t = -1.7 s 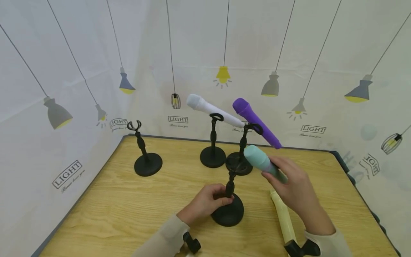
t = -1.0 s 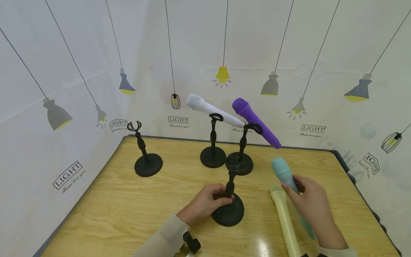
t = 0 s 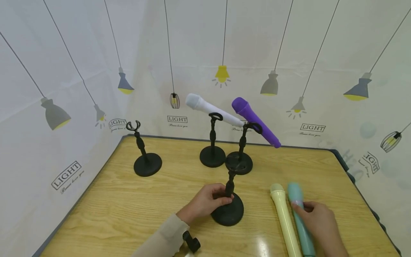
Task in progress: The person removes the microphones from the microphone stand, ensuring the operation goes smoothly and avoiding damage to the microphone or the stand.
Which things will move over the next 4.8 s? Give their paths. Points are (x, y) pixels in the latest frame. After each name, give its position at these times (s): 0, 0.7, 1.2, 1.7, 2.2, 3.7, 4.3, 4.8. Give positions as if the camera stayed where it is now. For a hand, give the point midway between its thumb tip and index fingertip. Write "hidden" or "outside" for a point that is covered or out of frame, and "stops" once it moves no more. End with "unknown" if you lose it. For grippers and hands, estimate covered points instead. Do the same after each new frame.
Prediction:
right hand: (294, 199) (294, 198) (299, 194) (276, 187) (253, 183) (228, 182) (227, 181) (220, 178)

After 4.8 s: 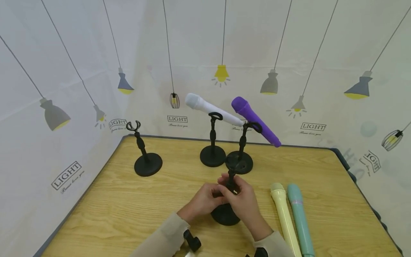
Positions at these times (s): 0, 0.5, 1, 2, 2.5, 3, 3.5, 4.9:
black microphone stand: (229, 190) (230, 190) (230, 190) (229, 191) (229, 190) (229, 190) (229, 190) (209, 179)
left hand: (231, 192) (232, 194) (231, 193) (233, 194) (232, 194) (232, 194) (232, 194) (213, 183)
right hand: (220, 178) (229, 180) (222, 180) (238, 175) (239, 154) (234, 158) (234, 161) (221, 167)

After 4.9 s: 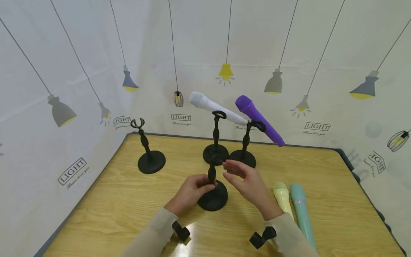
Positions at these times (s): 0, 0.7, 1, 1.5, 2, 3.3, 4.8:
black microphone stand: (212, 177) (192, 162) (188, 156) (180, 149) (175, 146) stops
left hand: (216, 181) (198, 167) (194, 162) (185, 155) (181, 151) (195, 161) (218, 139)
right hand: (224, 166) (210, 171) (208, 172) (204, 176) (201, 179) (224, 173) (240, 145)

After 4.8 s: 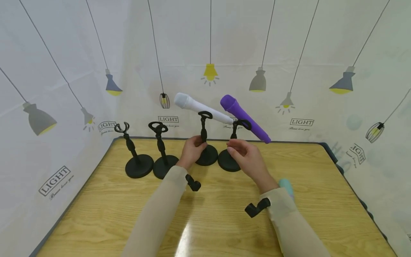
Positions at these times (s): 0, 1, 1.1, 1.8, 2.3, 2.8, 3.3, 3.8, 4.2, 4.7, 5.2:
white microphone: (204, 110) (202, 122) (203, 124) (211, 146) (215, 154) (217, 155) (215, 155) (203, 148) (188, 143) (161, 143) (187, 141)
black microphone stand: (204, 138) (203, 151) (203, 154) (211, 176) (217, 185) (220, 188) stops
left hand: (207, 139) (205, 151) (206, 154) (213, 175) (219, 183) (222, 186) (222, 187) stops
right hand: (227, 144) (228, 150) (229, 151) (230, 150) (218, 154) (210, 153) (207, 153) (197, 148) (181, 144) (161, 144) (180, 141)

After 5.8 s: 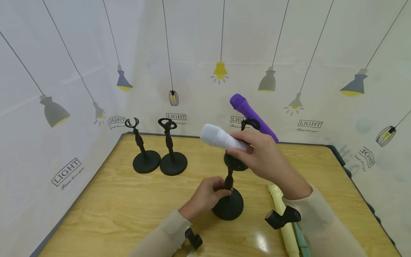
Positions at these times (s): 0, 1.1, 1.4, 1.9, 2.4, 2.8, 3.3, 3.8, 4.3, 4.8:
white microphone: (236, 145) (296, 183) (305, 193) (315, 211) (318, 220) (314, 221) stops
right hand: (228, 144) (284, 170) (293, 177) (304, 187) (308, 200) (306, 202) (309, 200) (304, 189) (262, 181) (227, 174)

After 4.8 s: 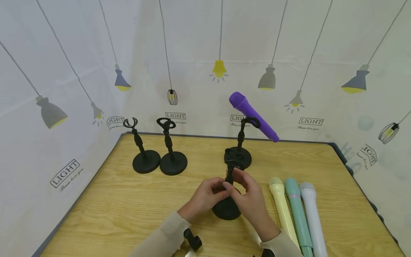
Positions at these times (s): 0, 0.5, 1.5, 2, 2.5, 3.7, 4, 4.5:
black microphone stand: (229, 186) (229, 186) (230, 185) (229, 188) (229, 187) (197, 179) (185, 177) (161, 174)
left hand: (231, 186) (231, 184) (229, 185) (232, 184) (231, 186) (203, 181) (190, 178) (169, 176)
right hand: (227, 174) (222, 175) (217, 172) (224, 177) (225, 178) (209, 177) (201, 178) (193, 180)

